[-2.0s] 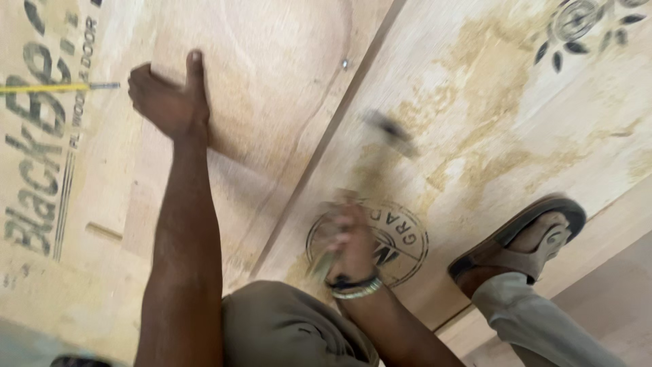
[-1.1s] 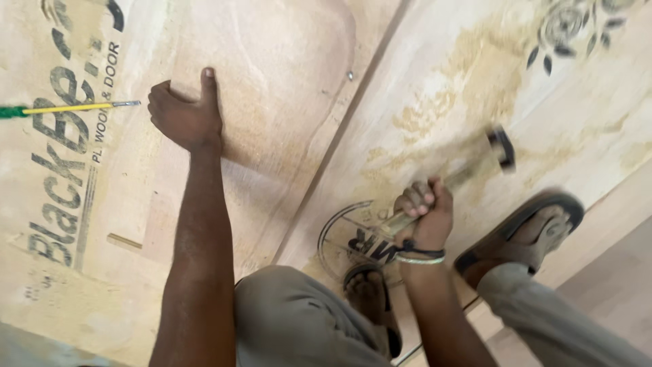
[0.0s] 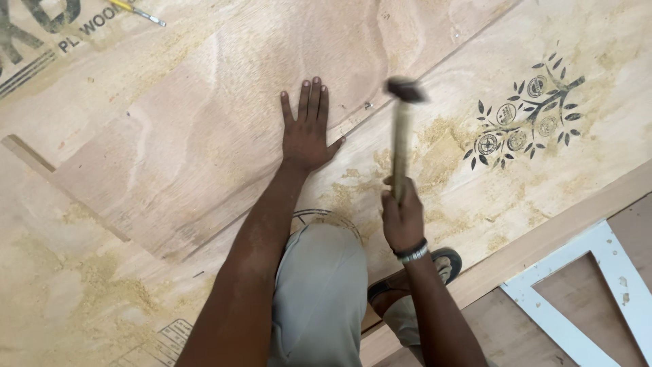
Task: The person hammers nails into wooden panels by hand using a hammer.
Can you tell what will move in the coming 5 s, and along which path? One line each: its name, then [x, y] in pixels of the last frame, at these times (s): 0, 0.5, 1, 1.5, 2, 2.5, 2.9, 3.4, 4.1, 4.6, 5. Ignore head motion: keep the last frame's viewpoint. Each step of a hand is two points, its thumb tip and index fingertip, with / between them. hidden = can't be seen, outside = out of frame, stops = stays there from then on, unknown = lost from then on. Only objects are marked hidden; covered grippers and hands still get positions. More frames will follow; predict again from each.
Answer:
wooden-handled hammer: [400, 143] [464, 156] [402, 156] [410, 135] [443, 189] [390, 147] [396, 137] [418, 162] [453, 169] [394, 132] [405, 137]
left hand: [345, 138]/[323, 85] [345, 140]/[323, 88] [347, 141]/[324, 87] [348, 139]/[325, 85] [346, 139]/[323, 88] [345, 136]/[323, 85] [344, 134]/[322, 84] [342, 135]/[321, 84] [341, 131]/[322, 79] [338, 131]/[318, 82] [349, 126]/[333, 78]
right hand: [391, 191]/[391, 187] [407, 201]/[406, 195] [392, 185]/[391, 180] [393, 188]/[390, 184] [393, 182]/[390, 180] [392, 185]/[388, 181] [399, 178]/[397, 174] [396, 175]/[397, 169] [408, 163]/[408, 161] [407, 156]/[413, 155] [411, 167]/[415, 167]

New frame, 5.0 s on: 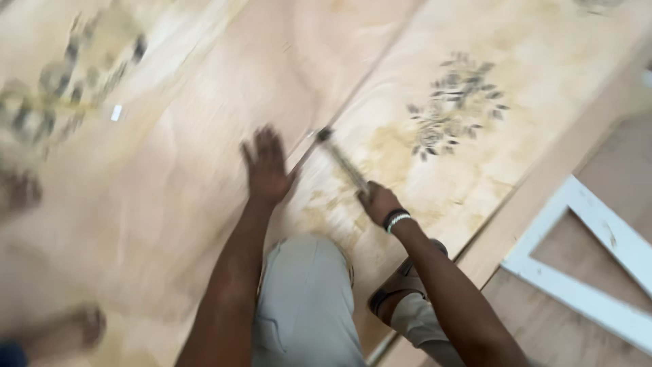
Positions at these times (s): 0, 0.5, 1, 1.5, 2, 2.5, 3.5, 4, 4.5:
wooden-handled hammer: [346, 166] [452, 173] [486, 29] [464, 51] [449, 56] [445, 64] [446, 67] [426, 64] [426, 64]
left hand: [298, 170]/[272, 134] [305, 171]/[279, 134] [294, 154]/[265, 116] [402, 103]/[373, 60] [527, 65]/[503, 34] [508, 83]/[497, 33] [504, 88]/[494, 40] [373, 79]/[363, 68] [282, 150]/[276, 146]
right hand: [358, 190]/[364, 189] [480, 197]/[486, 191] [508, 48]/[521, 30] [487, 66]/[514, 46] [489, 72]/[500, 57] outside outside outside outside

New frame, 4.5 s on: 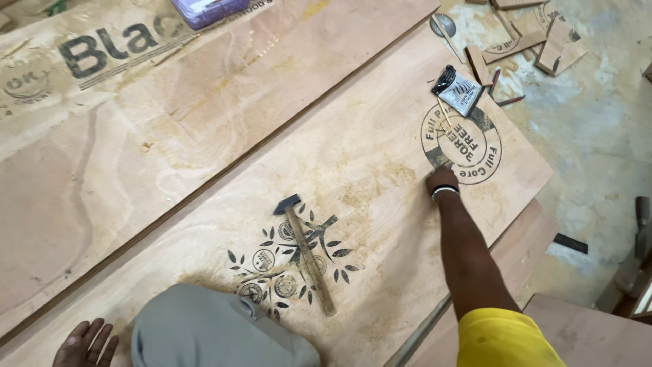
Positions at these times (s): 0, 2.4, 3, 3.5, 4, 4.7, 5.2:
wooden-handled hammer: [306, 253] hidden [130, 364] [120, 313] [87, 220] [81, 225] [71, 229]
left hand: [75, 326]/[85, 319] outside outside outside outside outside outside
right hand: [430, 171]/[434, 171] [207, 186]/[205, 172] outside [86, 366]/[80, 353] [39, 259]/[20, 250] [28, 263]/[12, 256] [19, 271]/[3, 267]

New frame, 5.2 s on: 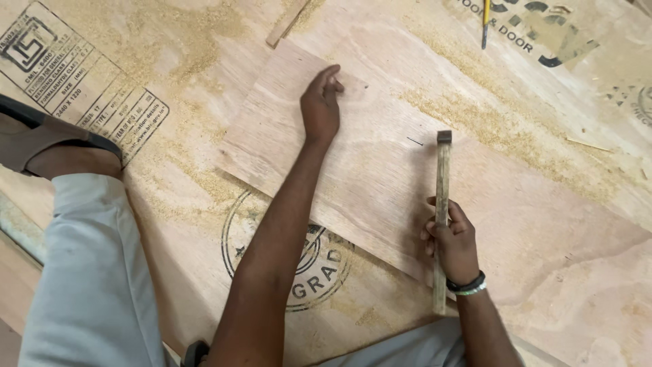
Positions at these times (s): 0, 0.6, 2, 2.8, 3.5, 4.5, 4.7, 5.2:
wooden-handled hammer: [442, 209] [378, 145] [332, 93] [355, 72] [337, 99] [375, 45] [351, 66] [360, 76]
small metal nail: [337, 82] [341, 83] [311, 57] [328, 78] stops
left hand: [330, 81]/[335, 69] [338, 81]/[339, 79] [311, 61]/[309, 58] [360, 143]/[295, 98] [368, 163]/[304, 104] [366, 169]/[300, 110] stops
right hand: [432, 222]/[428, 202] [378, 181]/[374, 157] [340, 132]/[344, 98] [361, 127]/[358, 111] [351, 118]/[353, 124] [384, 117]/[385, 123] [349, 120]/[359, 133] [379, 116]/[383, 125]

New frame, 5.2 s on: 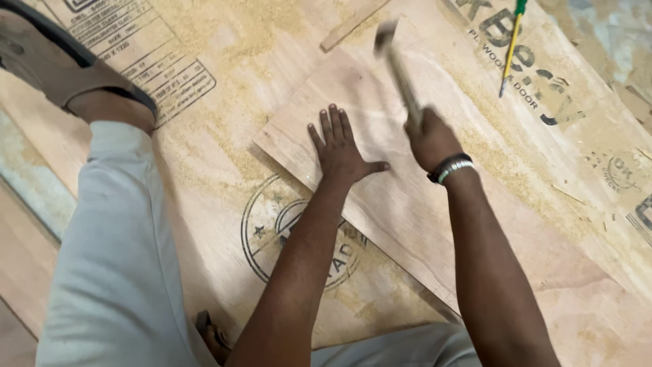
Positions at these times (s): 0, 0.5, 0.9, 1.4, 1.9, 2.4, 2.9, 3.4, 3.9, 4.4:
wooden-handled hammer: [403, 87] [416, 87] [479, 182] [493, 183] [481, 180] [471, 183] [469, 180] [464, 180] [460, 173] [452, 173]
small metal nail: hidden hidden [434, 151] [428, 157] [442, 136] [432, 138] [433, 137] [432, 134] [431, 138] [428, 138]
left hand: [387, 167]/[339, 106] [387, 167]/[339, 110] [379, 155]/[351, 109] [412, 159]/[409, 155] [426, 138]/[424, 136] [414, 143]/[408, 146] [424, 143]/[425, 137] [421, 137]/[422, 133] [423, 141]/[421, 138] [421, 142]/[418, 139]
right hand: [413, 122]/[412, 131] [402, 124]/[406, 129] [453, 211]/[444, 216] [473, 210]/[461, 216] [460, 209]/[452, 216] [453, 213]/[447, 216] [451, 212]/[446, 215] [448, 212]/[441, 213] [451, 218]/[470, 187] [443, 214]/[461, 180]

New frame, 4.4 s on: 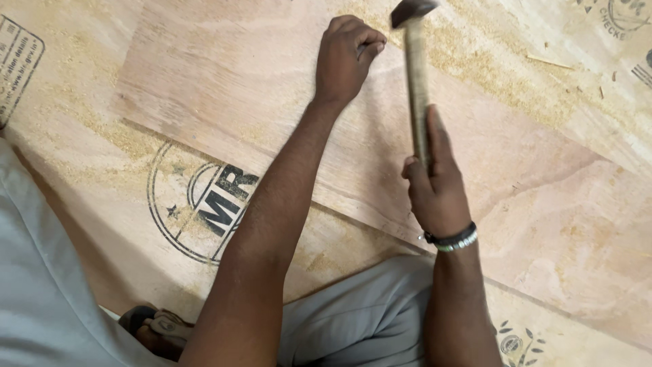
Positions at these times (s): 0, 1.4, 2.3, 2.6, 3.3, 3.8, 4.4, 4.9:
wooden-handled hammer: [418, 97] outside outside [484, 82] [417, 139] [494, 107] [595, 124] [439, 136]
small metal nail: [384, 43] [391, 72] [391, 72] [391, 72] hidden hidden hidden hidden
left hand: [382, 47]/[378, 43] [389, 165]/[344, 115] [377, 159]/[347, 116] [377, 162]/[347, 118] [374, 159]/[344, 115] [375, 165]/[346, 121] [372, 163]/[347, 120] [369, 169]/[343, 125]
right hand: [409, 159]/[431, 105] [547, 187]/[557, 164] [518, 208]/[494, 210] [453, 182]/[445, 180] [424, 170]/[429, 181] [481, 166]/[482, 172] [511, 168]/[493, 173] [437, 172]/[450, 180]

